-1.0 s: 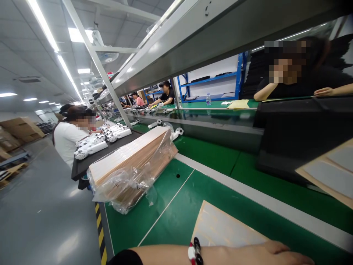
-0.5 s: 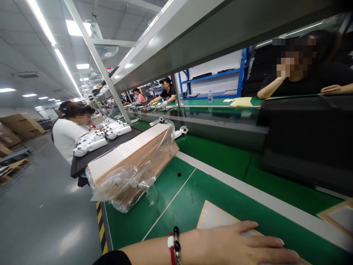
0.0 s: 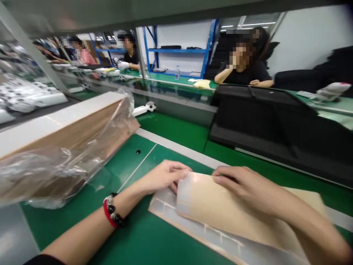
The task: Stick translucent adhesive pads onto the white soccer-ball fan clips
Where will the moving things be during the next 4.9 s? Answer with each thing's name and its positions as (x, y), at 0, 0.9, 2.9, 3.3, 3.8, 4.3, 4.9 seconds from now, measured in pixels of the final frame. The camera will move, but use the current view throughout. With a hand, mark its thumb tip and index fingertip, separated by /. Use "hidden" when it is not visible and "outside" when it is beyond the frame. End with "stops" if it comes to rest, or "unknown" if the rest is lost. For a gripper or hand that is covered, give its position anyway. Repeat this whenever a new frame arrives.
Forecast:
white soccer-ball fan clip: (144, 110) (144, 110) (144, 110) (173, 116) (170, 115) (197, 123) (251, 139)
tan backing sheet: (243, 213) (248, 204) (212, 188) (248, 198) stops
translucent adhesive pad: hidden hidden hidden (178, 178) (184, 172) (218, 144) (239, 149)
left hand: (191, 169)/(193, 175) (189, 175)/(190, 165) (183, 174)/(184, 163) (168, 128)/(165, 118) (172, 110)/(164, 106) (203, 128)/(195, 121) (232, 146)/(233, 140)
right hand: (217, 176)/(216, 183) (190, 180)/(189, 182) unknown

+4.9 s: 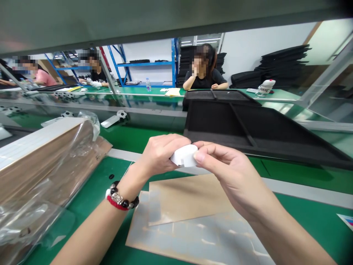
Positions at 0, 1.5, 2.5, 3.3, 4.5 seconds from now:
white soccer-ball fan clip: (184, 155) (184, 156) (184, 162) (186, 164) (200, 159)
translucent adhesive pad: (189, 160) (190, 161) (185, 167) (187, 168) (199, 164)
left hand: (190, 155)/(189, 149) (194, 155)/(189, 146) (201, 170)/(201, 141) (198, 169)/(202, 145) (205, 171)/(206, 134)
right hand: (195, 153)/(196, 161) (193, 155)/(197, 164) (183, 179)/(177, 153) (193, 165)/(190, 177) (191, 165)/(193, 161)

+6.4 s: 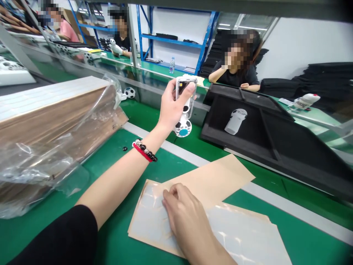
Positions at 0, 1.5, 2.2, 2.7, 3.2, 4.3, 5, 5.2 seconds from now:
white soccer-ball fan clip: (185, 105) (239, 159) (233, 160) (230, 157) (239, 164) (257, 124) stops
white soccer-ball fan clip: (127, 94) (127, 94) (127, 94) (127, 94) (127, 94) (164, 113) (163, 113) (173, 108)
tan backing sheet: (201, 188) (210, 191) stops
translucent adhesive pad: hidden (263, 170) (267, 171) (252, 164) (258, 174) hidden hidden hidden
left hand: (194, 82)/(188, 84) (259, 167)/(264, 153) (259, 168)/(264, 153) (262, 175)/(266, 147) (280, 183)/(309, 141) (160, 119)/(155, 115) (165, 90)/(162, 94) (177, 85)/(173, 91)
right hand: (170, 201)/(163, 200) (269, 167)/(274, 175) (271, 170)/(277, 177) (312, 152)/(289, 150) (242, 164)/(245, 159) (176, 218)/(172, 212) (174, 227)/(168, 219) outside/(161, 245)

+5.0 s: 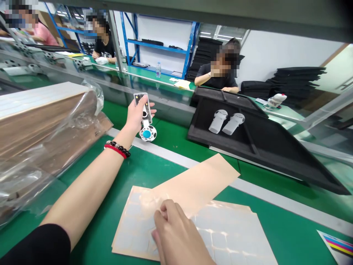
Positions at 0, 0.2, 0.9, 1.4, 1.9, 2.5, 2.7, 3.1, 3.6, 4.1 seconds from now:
white soccer-ball fan clip: (145, 118) (151, 113) (200, 155) (200, 155) (197, 155) (202, 161) (211, 168) (222, 157) (246, 154) (238, 117)
translucent adhesive pad: hidden hidden (226, 163) (226, 163) (220, 161) (234, 162) hidden hidden hidden hidden
left hand: (147, 95)/(146, 99) (157, 90)/(154, 95) (220, 160)/(220, 146) (223, 162)/(221, 146) (226, 162)/(226, 143) (235, 171)/(245, 145) (227, 149)/(231, 145) (221, 140)/(226, 142) (220, 142)/(223, 143) (221, 146)/(224, 148)
right hand: (163, 232)/(156, 224) outside/(145, 253) (225, 165)/(236, 168) (224, 168)/(236, 168) (264, 144)/(246, 140) (223, 161)/(225, 161) (231, 151)/(232, 157) (247, 140)/(246, 149) (279, 137)/(276, 145) (279, 137)/(277, 130)

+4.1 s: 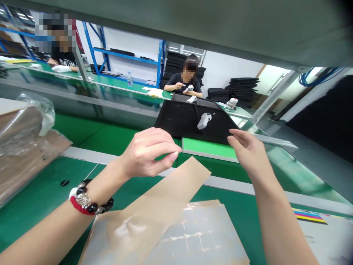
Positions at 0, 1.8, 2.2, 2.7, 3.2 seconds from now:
right hand: (227, 135)/(226, 130) (195, 154)/(195, 162) stops

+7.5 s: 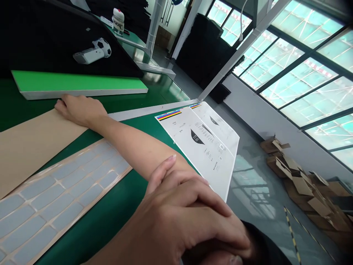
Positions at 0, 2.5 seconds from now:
right hand: (49, 101)/(63, 111) outside

